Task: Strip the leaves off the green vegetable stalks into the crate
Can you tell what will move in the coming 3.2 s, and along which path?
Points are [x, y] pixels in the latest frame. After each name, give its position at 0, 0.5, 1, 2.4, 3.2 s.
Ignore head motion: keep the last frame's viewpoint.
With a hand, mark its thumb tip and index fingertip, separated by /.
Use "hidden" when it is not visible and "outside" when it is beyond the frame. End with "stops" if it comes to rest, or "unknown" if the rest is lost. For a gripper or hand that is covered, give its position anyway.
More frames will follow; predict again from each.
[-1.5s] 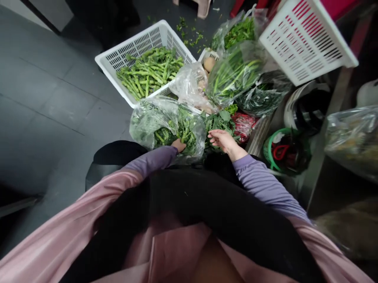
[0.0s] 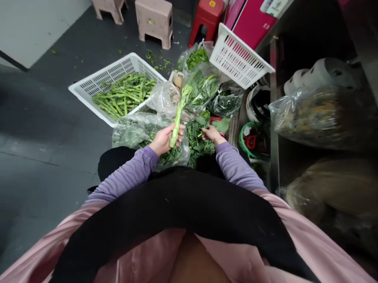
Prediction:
green vegetable stalk: [178, 120] [189, 133] [195, 141] [187, 134] [191, 130]
left hand: [175, 123]/[183, 127] [189, 144]/[190, 144] [196, 155]/[192, 155] [185, 140]/[190, 144] [181, 147]/[180, 140]
right hand: [204, 127]/[206, 126] [197, 116]/[196, 124] [204, 133]/[203, 139] [205, 121]/[205, 127] [201, 122]/[201, 124]

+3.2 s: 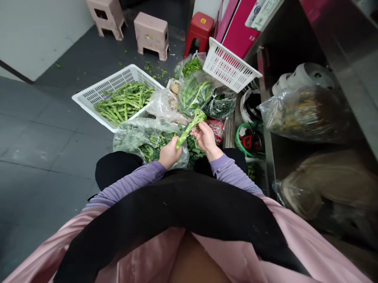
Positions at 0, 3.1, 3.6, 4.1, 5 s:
right hand: [198, 122]/[197, 124] [243, 152]/[243, 152] unknown

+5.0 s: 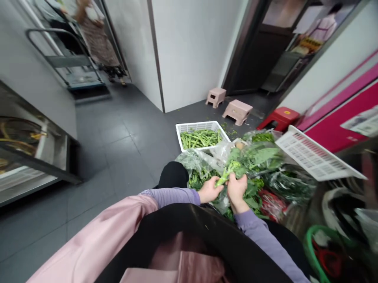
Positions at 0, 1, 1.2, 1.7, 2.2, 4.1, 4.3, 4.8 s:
green vegetable stalk: [226, 176] [234, 168] [238, 165] [238, 178] [231, 179] [235, 178] [235, 175] [240, 178]
left hand: [222, 186]/[221, 181] [233, 168]/[234, 172] [232, 166]/[237, 170] [239, 183]/[234, 185] [233, 187]/[228, 187] [233, 177]/[234, 185] [232, 175]/[234, 184] [238, 180]/[236, 187]
right hand: [231, 172]/[233, 172] [243, 175]/[244, 177] [255, 177]/[260, 181] [249, 172]/[250, 178] [243, 172]/[243, 179] unknown

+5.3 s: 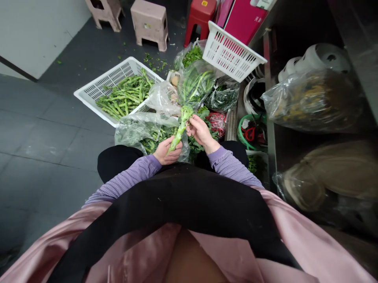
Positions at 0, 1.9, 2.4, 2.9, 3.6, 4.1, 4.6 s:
green vegetable stalk: hidden hidden [162, 150] [180, 129] [178, 114] [174, 118] [173, 121]
left hand: [176, 136]/[177, 147] [178, 143]/[176, 144] [163, 128]/[164, 130] [182, 150]/[179, 150] [178, 133]/[177, 137] [172, 131]/[174, 135] [170, 130]/[174, 135]

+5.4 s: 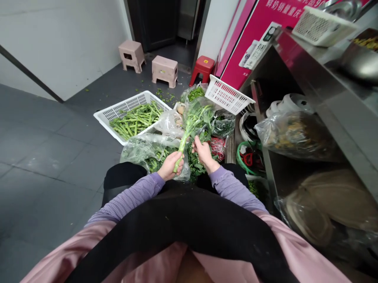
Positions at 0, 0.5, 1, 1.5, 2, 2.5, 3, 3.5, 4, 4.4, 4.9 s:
green vegetable stalk: [184, 141] [189, 157] [185, 145] [189, 148] [190, 148] [192, 145] [166, 136] hidden hidden hidden hidden
green vegetable stalk: hidden hidden hidden hidden hidden hidden hidden hidden hidden [161, 145] [190, 146]
left hand: [183, 152]/[182, 157] [187, 159]/[185, 165] [181, 151]/[185, 158] [186, 158]/[187, 161] [188, 160]/[187, 162] [187, 163]/[183, 160] [172, 143]/[169, 147] unknown
right hand: [192, 137]/[192, 146] [192, 153]/[191, 155] [197, 140]/[199, 144] [191, 143]/[193, 140] [195, 139]/[198, 139] [202, 135]/[204, 136] [198, 147]/[198, 142] [194, 142]/[194, 146] [189, 147]/[189, 148] [181, 155]/[180, 163] [192, 146]/[196, 150]

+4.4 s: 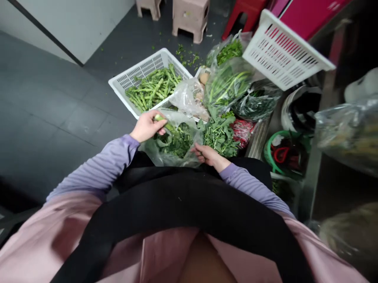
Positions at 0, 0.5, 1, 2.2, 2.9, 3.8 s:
green vegetable stalk: [170, 128] [205, 133] [201, 125] [195, 135] [197, 138] [197, 132]
left hand: [167, 124]/[165, 123] [194, 151]/[194, 145] [199, 138]/[198, 140] [193, 145]/[193, 150] [191, 143]/[195, 153] [192, 146]/[193, 151]
right hand: [193, 141]/[191, 150] [208, 135]/[212, 140] [206, 137]/[207, 138] [203, 126]/[203, 138] [205, 128]/[204, 137] [222, 121]/[222, 130]

